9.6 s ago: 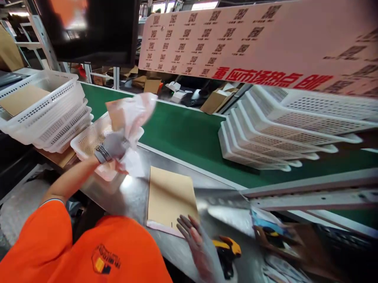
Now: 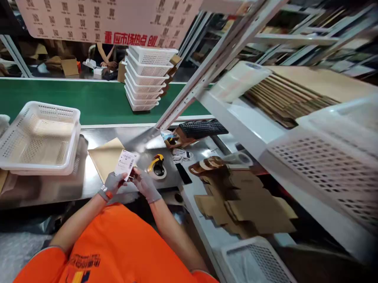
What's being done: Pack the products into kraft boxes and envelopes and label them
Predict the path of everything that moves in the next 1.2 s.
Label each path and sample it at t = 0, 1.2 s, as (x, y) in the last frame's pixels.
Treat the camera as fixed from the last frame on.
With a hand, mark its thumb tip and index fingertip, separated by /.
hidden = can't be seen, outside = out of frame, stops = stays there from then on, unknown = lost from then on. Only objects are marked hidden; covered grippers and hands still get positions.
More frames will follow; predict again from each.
white shipping label: (125, 164) (135, 168)
left hand: (127, 174)/(128, 173) (140, 176)/(139, 176)
right hand: (132, 167)/(125, 171) (140, 184)/(136, 185)

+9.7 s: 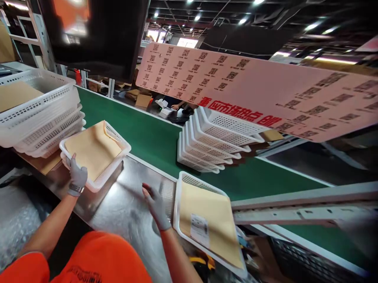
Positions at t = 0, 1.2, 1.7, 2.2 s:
kraft padded envelope: (93, 149) hidden (134, 210) (128, 210)
left hand: (84, 169)/(76, 153) (88, 177)/(82, 161) (100, 164)/(97, 161) unknown

